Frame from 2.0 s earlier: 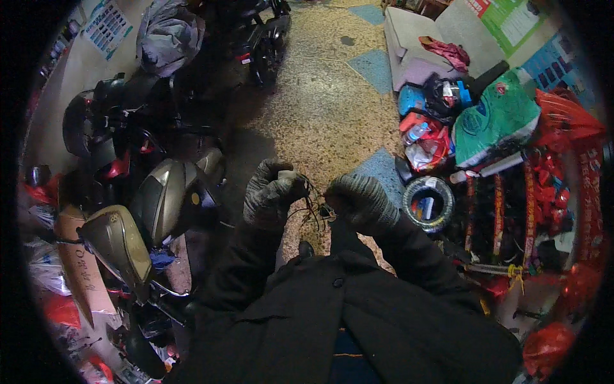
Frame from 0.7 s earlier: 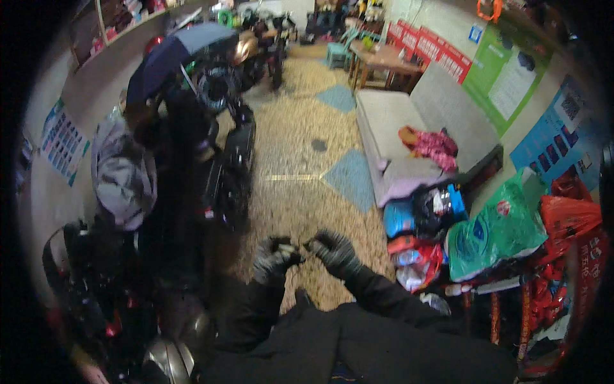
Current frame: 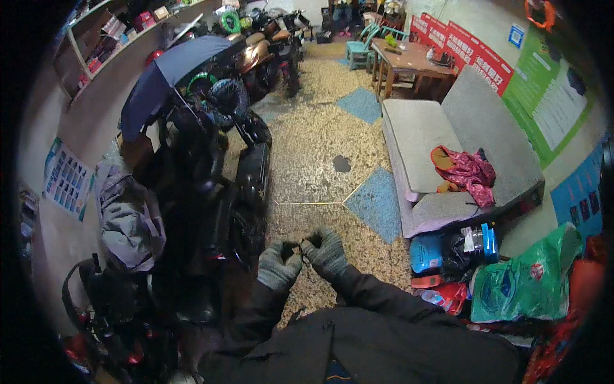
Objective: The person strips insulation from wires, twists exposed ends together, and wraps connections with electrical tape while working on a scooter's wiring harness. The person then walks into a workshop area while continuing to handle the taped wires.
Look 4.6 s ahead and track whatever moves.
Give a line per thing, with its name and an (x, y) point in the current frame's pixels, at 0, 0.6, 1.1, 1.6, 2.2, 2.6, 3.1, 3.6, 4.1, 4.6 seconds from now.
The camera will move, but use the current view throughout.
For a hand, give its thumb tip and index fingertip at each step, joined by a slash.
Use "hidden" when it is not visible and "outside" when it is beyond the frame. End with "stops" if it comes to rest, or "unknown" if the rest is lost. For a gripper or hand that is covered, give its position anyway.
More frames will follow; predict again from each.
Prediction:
small bundle of wires with connectors: (300, 253) (340, 164) (332, 94) (328, 75) (338, 54) (333, 44) (319, 36) (322, 36) (336, 24) (337, 22)
left hand: (298, 255)/(296, 250) (339, 159)/(337, 160) (327, 93)/(329, 93) (327, 67)/(326, 68) (337, 48)/(336, 50) (333, 40)/(333, 41) (321, 35)/(320, 36) (320, 36)/(318, 37) (335, 24)/(333, 25) (335, 20)/(337, 23)
right hand: (302, 243)/(307, 242) (340, 155)/(345, 155) (341, 85)/(343, 87) (329, 71)/(330, 72) (338, 52)/(340, 54) (334, 43)/(335, 45) (320, 30)/(322, 33) (321, 30)/(322, 32) (336, 21)/(337, 23) (338, 19)/(339, 20)

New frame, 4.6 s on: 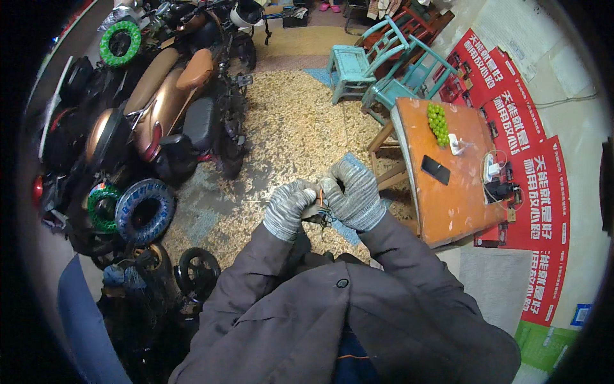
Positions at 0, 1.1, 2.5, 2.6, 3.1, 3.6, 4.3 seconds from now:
small bundle of wires with connectors: (320, 209) (300, 101) (301, 97) (298, 98) (266, 113) (228, 134) (213, 149)
left hand: (312, 189)/(319, 192) (294, 98)/(291, 93) (295, 93)/(291, 89) (293, 93)/(288, 88) (259, 104)/(257, 103) (223, 127)/(222, 126) (202, 148)/(197, 146)
right hand: (326, 180)/(333, 181) (307, 86)/(301, 87) (307, 84)/(300, 71) (305, 86)/(297, 74) (271, 98)/(263, 91) (231, 124)/(224, 114) (213, 136)/(201, 130)

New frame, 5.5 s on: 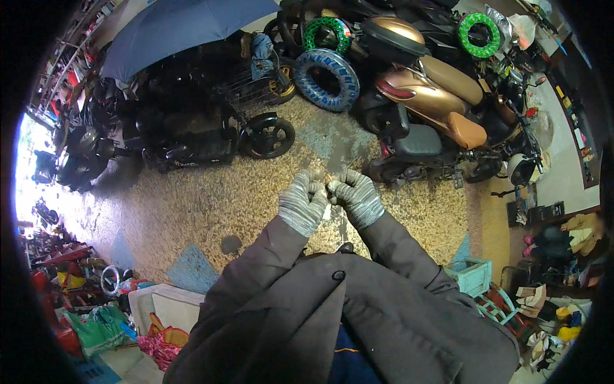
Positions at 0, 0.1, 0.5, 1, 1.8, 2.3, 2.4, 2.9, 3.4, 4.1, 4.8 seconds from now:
small bundle of wires with connectors: (330, 199) (319, 201) (297, 201) (303, 204) (332, 202) (329, 210) (329, 211) (331, 218) (327, 223) (345, 236) (362, 216)
left hand: (321, 190)/(319, 176) (313, 196)/(309, 178) (293, 204)/(290, 183) (296, 204)/(295, 190) (321, 202)/(325, 196) (314, 199)/(320, 194) (316, 199)/(321, 194) (307, 202)/(313, 195) (313, 209)/(314, 201) (340, 235)/(345, 216) (344, 218)/(341, 201)
right hand: (330, 182)/(331, 186) (317, 181)/(317, 183) (290, 195)/(299, 198) (302, 196)/(303, 198) (339, 196)/(333, 184) (337, 207)/(337, 195) (335, 207)/(336, 195) (335, 203)/(339, 200) (335, 213)/(341, 206) (351, 220)/(355, 219) (367, 195)/(368, 194)

